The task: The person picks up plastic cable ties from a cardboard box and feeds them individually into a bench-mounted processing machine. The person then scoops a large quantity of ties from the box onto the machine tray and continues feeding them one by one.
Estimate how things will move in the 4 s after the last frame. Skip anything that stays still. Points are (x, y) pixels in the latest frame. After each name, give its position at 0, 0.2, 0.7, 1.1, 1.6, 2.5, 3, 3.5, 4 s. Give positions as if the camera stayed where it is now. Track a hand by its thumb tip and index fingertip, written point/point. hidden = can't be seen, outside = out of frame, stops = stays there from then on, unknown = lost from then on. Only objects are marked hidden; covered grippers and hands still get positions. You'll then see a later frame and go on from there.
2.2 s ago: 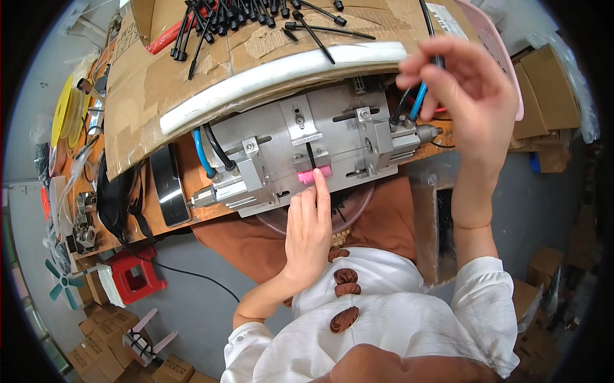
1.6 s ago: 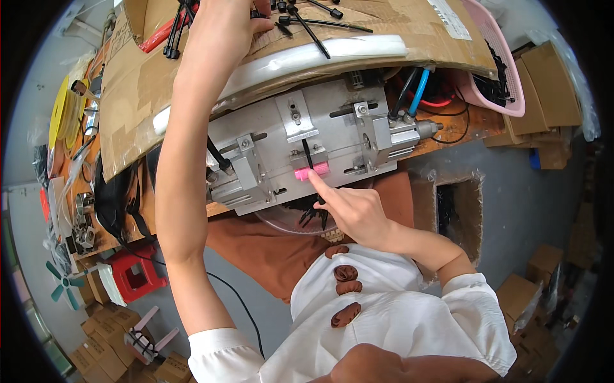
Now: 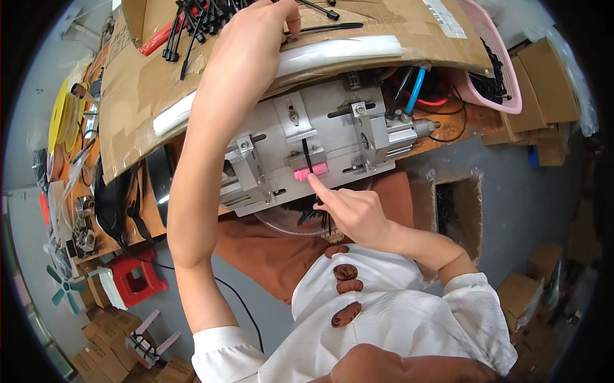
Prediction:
black cable tie: (324, 28) (294, 9) (309, 153) (317, 172) hidden hidden hidden hidden hidden
black cable tie: (318, 8) (318, 8) (337, 94) (346, 151) (309, 158) hidden hidden hidden hidden
black cable tie: hidden hidden hidden hidden (270, 12) (322, 185) hidden hidden hidden
black cable tie: hidden hidden hidden hidden hidden (333, 160) (312, 164) hidden hidden
black cable tie: hidden hidden hidden hidden hidden hidden (239, 41) (303, 157) hidden
left hand: (285, 34)/(291, 26) (251, 53)/(271, 31) (320, 206)/(317, 170) (302, 133)/(312, 88) (270, 27)/(275, 7) (283, 119)/(284, 74) (241, 81)/(243, 63) (308, 215)/(307, 173) (297, 169)/(307, 121)
right hand: (326, 206)/(315, 172) (332, 192)/(317, 157) outside (350, 201)/(348, 163) (331, 195)/(317, 157) (342, 209)/(336, 172) (318, 170)/(310, 125) outside (356, 194)/(351, 156)

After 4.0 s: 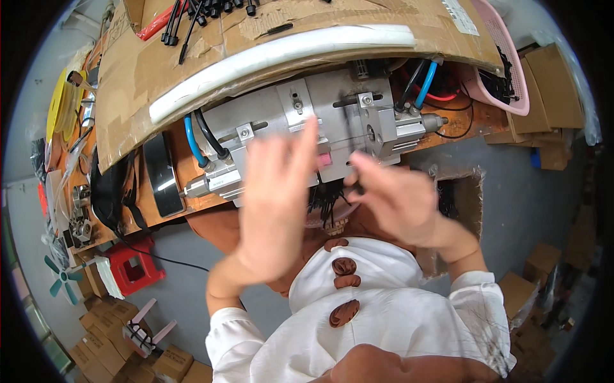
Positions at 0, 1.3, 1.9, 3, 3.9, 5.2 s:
black cable tie: hidden (369, 98) (311, 148) hidden hidden hidden
black cable tie: hidden hidden hidden outside (306, 145) hidden
black cable tie: hidden hidden hidden outside (441, 26) hidden
left hand: (296, 160)/(307, 110) (308, 206)/(311, 162) (254, 199)/(242, 155) outside (310, 201)/(310, 159) (317, 196)/(317, 157)
right hand: (358, 188)/(353, 148) (371, 153)/(368, 124) (326, 199)/(308, 157) outside (419, 104)/(423, 70) (449, 5)/outside

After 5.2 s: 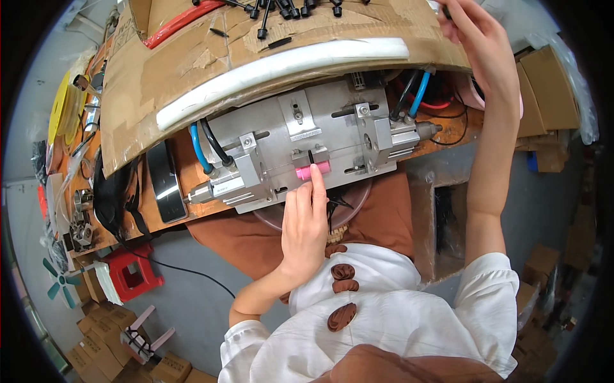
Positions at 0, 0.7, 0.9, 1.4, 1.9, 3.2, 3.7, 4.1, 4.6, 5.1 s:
black cable tie: (446, 11) (514, 45) (521, 60) (475, 56) (329, 164) hidden hidden hidden hidden hidden
black cable tie: hidden (259, 19) (225, 17) (309, 153) (316, 173) hidden hidden hidden hidden hidden
black cable tie: hidden hidden hidden hidden hidden (302, 158) (314, 170) hidden hidden hidden
black cable tie: hidden hidden hidden hidden hidden hidden (367, 155) (310, 158) hidden hidden
black cable tie: hidden hidden hidden hidden hidden hidden (381, 20) (381, 20) (347, 12) outside
black cable tie: hidden hidden hidden hidden hidden hidden hidden hidden (281, 19) (263, 27)
left hand: (317, 204)/(317, 166) (255, 35)/(262, 18) (231, 60)/(236, 23) (315, 208)/(316, 168) (279, 117)/(292, 71) (309, 212)/(309, 175) (310, 214)/(308, 172) (293, 212)/(284, 169) (274, 18)/(271, 4) (257, 30)/(254, 16)
right hand: (441, 17)/(435, 2) (512, 56)/(517, 52) (514, 57)/(519, 53) (473, 92)/(470, 75) (337, 210)/(335, 172) outside (363, 184)/(367, 140) (326, 208)/(311, 173) (361, 9)/outside (341, 9)/outside

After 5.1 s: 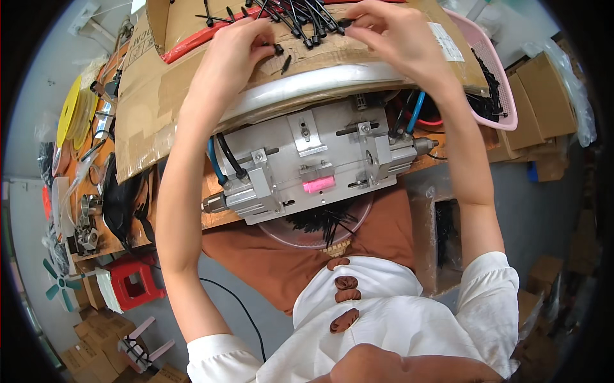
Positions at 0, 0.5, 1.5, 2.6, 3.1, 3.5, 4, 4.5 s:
black cable tie: (347, 22) (393, 20) (319, 171) hidden hidden hidden hidden hidden
black cable tie: (276, 48) (227, 77) hidden hidden hidden hidden hidden hidden
black cable tie: hidden hidden (238, 41) (317, 176) hidden hidden hidden hidden
black cable tie: hidden hidden hidden hidden (364, 163) (314, 172) hidden hidden
black cable tie: hidden (264, 38) (264, 38) (264, 38) (264, 38) (260, 44) (317, 171) (326, 185)
black cable tie: hidden hidden hidden hidden hidden hidden (289, 33) (353, 144)
left hand: (270, 50)/(268, 37) (246, 139)/(243, 116) (229, 53)/(232, 33) (320, 228)/(320, 190) (307, 183)/(312, 136) (256, 60)/(257, 46) (320, 229)/(325, 188) (272, 140)/(278, 95)
right hand: (348, 33)/(350, 20) (417, 23)/(406, 18) (332, 221)/(325, 187) outside (363, 204)/(365, 166) (326, 221)/(317, 190) (303, 22)/(304, 20) (359, 205)/(358, 178)

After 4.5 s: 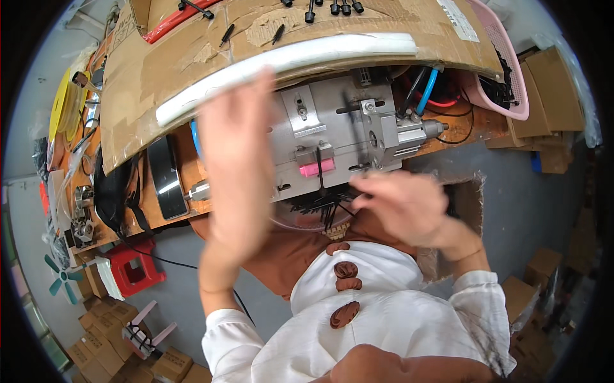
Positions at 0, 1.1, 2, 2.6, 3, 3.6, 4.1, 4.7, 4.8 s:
black cable tie: (197, 9) (308, 151) hidden hidden hidden hidden hidden hidden hidden
black cable tie: hidden (351, 7) (315, 169) hidden hidden hidden hidden hidden hidden
black cable tie: hidden hidden (229, 61) (314, 149) hidden hidden hidden hidden hidden
black cable tie: hidden hidden hidden (452, 6) (317, 158) hidden hidden hidden hidden
black cable tie: hidden hidden hidden hidden hidden hidden (421, 45) (311, 154) (315, 165)
black cable tie: hidden hidden hidden hidden hidden hidden hidden (271, 6) (239, 23)
left hand: (259, 121)/(263, 70) (313, 207)/(315, 165) (252, 110)/(250, 59) (314, 206)/(316, 162) outside (304, 212)/(303, 169) (305, 204)/(313, 156) (274, 24)/(270, 10) (242, 43)/(244, 21)
right hand: (357, 193)/(357, 164) outside (355, 129)/(349, 91) (444, 16)/(433, 5) (334, 206)/(323, 175) (327, 3)/outside (390, 119)/(391, 97) (332, 205)/(316, 169) (342, 182)/(321, 148)

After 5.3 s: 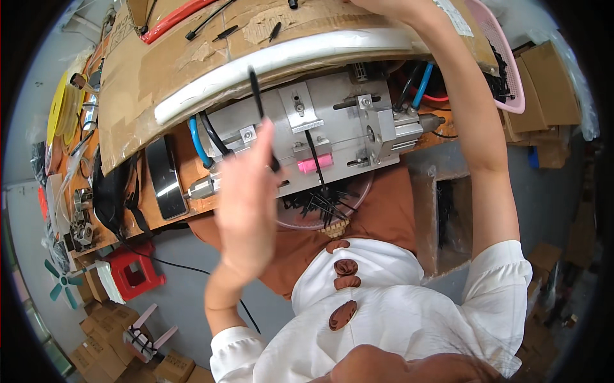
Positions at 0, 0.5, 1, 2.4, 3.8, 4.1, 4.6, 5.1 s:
black cable tie: (261, 113) (309, 146) (320, 159) hidden hidden hidden hidden hidden
black cable tie: hidden hidden hidden hidden (330, 153) (311, 149) (316, 162) (316, 162)
black cable tie: hidden hidden hidden hidden hidden hidden outside (176, 29)
left hand: (271, 169)/(268, 124) (316, 204)/(316, 160) (246, 121)/(260, 83) (259, 5)/outside (306, 211)/(303, 167) (294, 215)/(289, 170) outside (185, 71)/(183, 30)
right hand: outside outside outside (329, 202)/(320, 168) (342, 199)/(337, 165) (323, 199)/(315, 164) outside outside

